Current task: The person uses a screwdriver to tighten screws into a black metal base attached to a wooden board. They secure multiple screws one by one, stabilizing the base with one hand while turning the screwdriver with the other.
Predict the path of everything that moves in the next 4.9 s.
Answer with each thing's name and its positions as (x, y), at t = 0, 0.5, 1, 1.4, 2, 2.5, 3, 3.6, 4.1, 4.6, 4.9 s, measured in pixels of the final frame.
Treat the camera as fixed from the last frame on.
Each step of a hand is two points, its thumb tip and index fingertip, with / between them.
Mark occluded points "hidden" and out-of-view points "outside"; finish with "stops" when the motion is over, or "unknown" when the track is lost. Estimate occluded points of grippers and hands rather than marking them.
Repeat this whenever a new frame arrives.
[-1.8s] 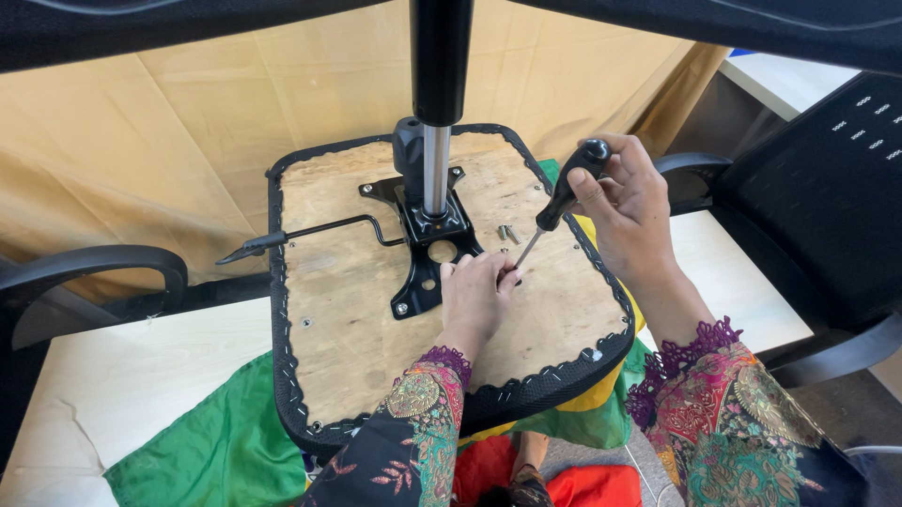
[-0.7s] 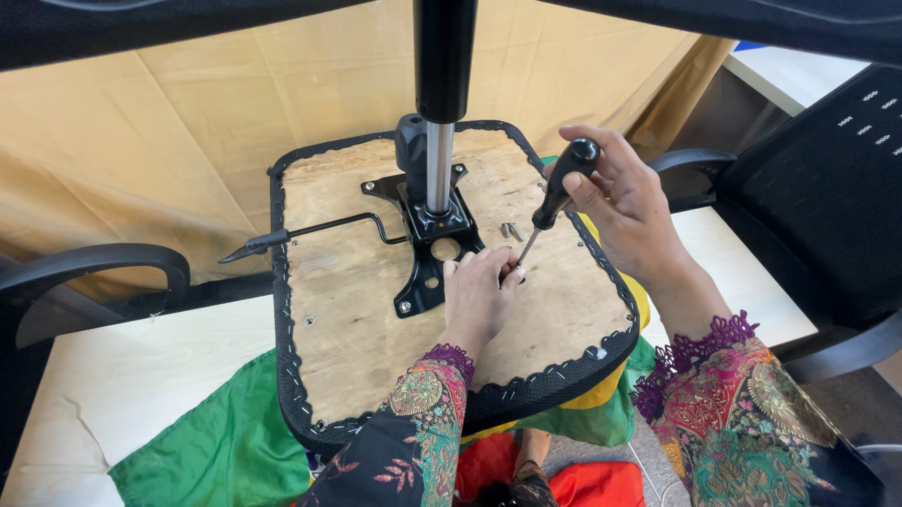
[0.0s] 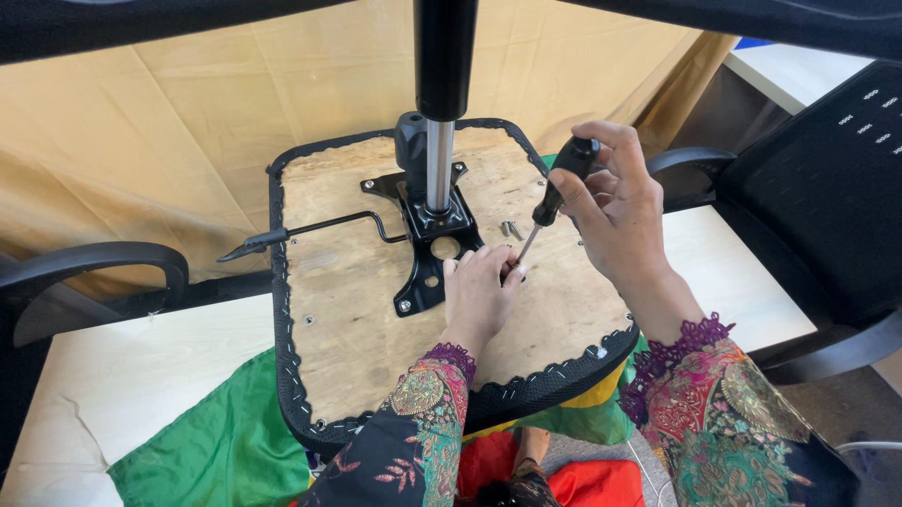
right hand: (550, 177)/(579, 131) (560, 174)/(587, 120) (571, 180)/(605, 128) (574, 176)/(609, 126) (559, 178)/(584, 122) (566, 172)/(591, 127) (541, 176)/(568, 139) (564, 180)/(584, 125) (544, 186)/(584, 139) (574, 188)/(597, 134) (550, 181)/(588, 135)

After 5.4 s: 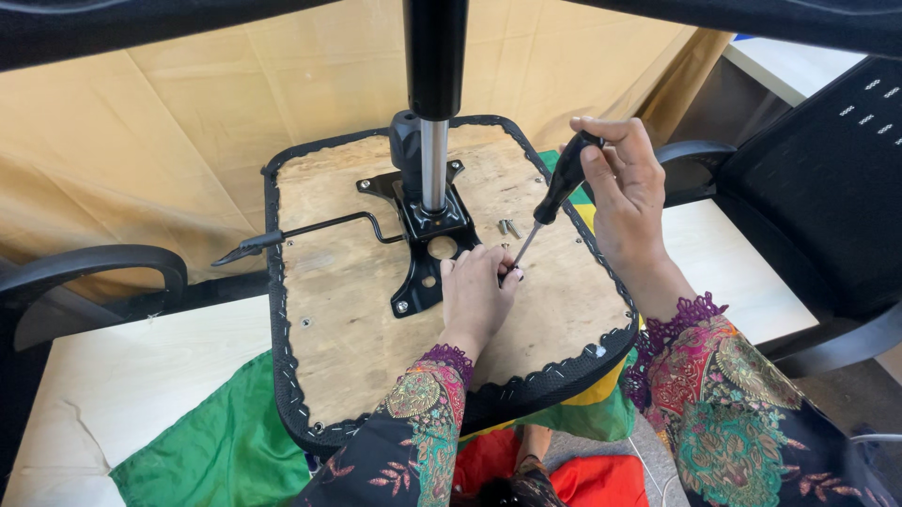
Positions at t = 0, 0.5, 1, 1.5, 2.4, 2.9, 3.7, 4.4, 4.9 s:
right hand: (585, 148)/(582, 129) (557, 154)/(572, 140) (544, 145)/(558, 138) (579, 134)/(569, 123) (591, 135)/(586, 125) (585, 137)/(573, 131) (563, 139)/(553, 131) (581, 134)/(567, 125) (550, 146)/(576, 139)

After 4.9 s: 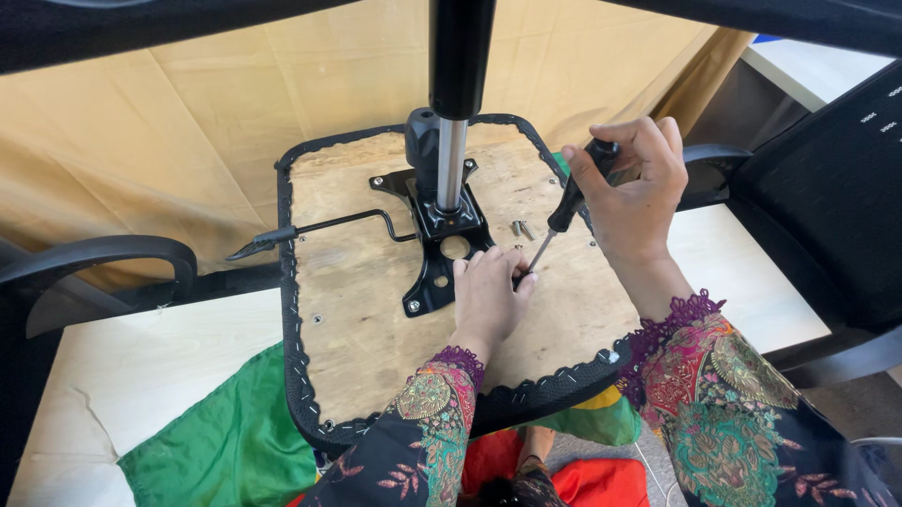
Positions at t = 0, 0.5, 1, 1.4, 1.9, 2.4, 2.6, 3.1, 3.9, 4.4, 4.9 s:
right hand: (569, 147)/(595, 141) (583, 142)/(589, 135) (605, 137)/(591, 129) (581, 140)/(603, 139) (594, 136)/(593, 130) (612, 132)/(604, 134) (599, 132)/(597, 133) (604, 131)/(602, 137) (596, 143)/(590, 138) (592, 141)/(590, 138) (571, 148)/(590, 145)

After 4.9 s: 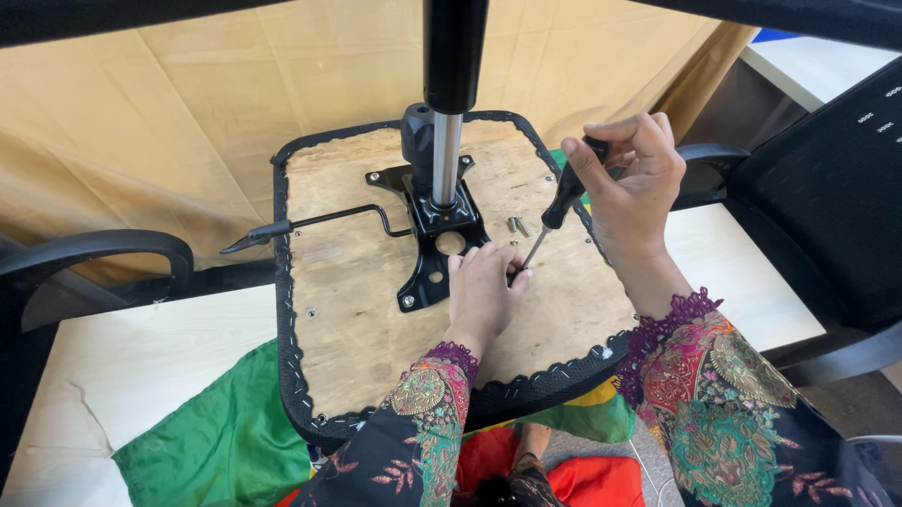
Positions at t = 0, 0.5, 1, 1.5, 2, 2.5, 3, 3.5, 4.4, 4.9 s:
right hand: (568, 144)/(587, 141) (551, 146)/(577, 141) (569, 133)/(571, 128) (581, 135)/(580, 134) (567, 142)/(589, 141) (568, 141)/(595, 141) (599, 137)/(599, 134) (575, 139)/(584, 139) (575, 138)/(576, 134) (573, 141)/(595, 143)

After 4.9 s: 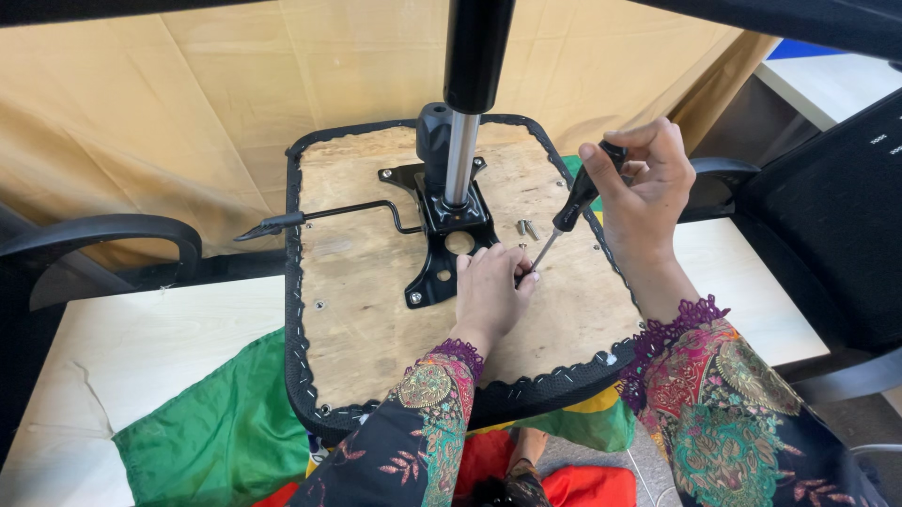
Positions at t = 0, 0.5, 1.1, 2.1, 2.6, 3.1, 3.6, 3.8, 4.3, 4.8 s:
black-handled screwdriver: (571, 211) (565, 212) (561, 208) (553, 211) (554, 214) (565, 213) (556, 207) (560, 212) (557, 210) (550, 217)
right hand: (587, 147)/(609, 150) (591, 140)/(600, 138) (600, 142)/(590, 136) (578, 147)/(576, 139) (570, 150)/(582, 148) (574, 142)/(596, 141) (576, 137)/(577, 124) (563, 143)/(584, 134) (578, 152)/(586, 134) (545, 164)/(572, 148)

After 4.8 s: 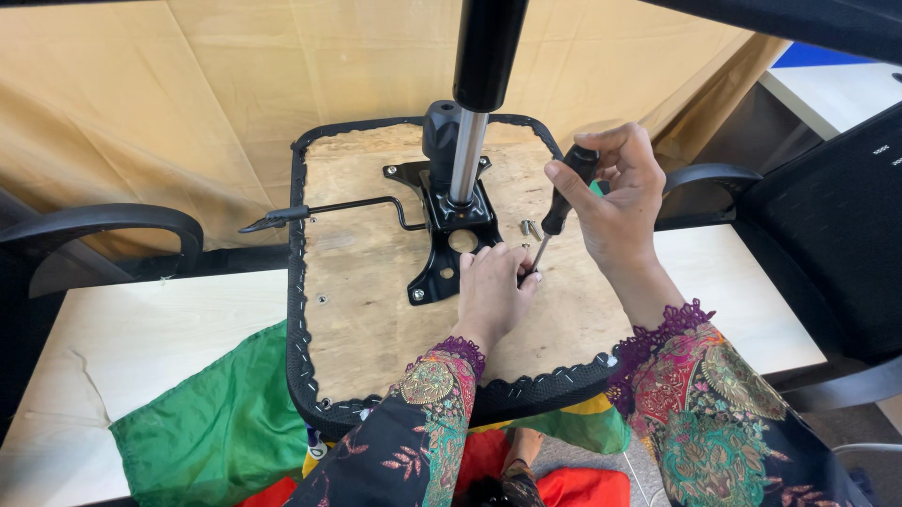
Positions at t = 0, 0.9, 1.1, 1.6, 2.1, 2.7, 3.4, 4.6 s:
black-handled screwdriver: (555, 217) (566, 208) (567, 206) (560, 213) (567, 215) (566, 213) (576, 211) (558, 210)
right hand: (552, 164)/(579, 148) (594, 155)/(604, 134) (600, 154)/(605, 131) (567, 162)/(592, 145) (566, 163)/(601, 151) (579, 151)/(601, 142) (591, 152)/(621, 144) (577, 154)/(589, 144)

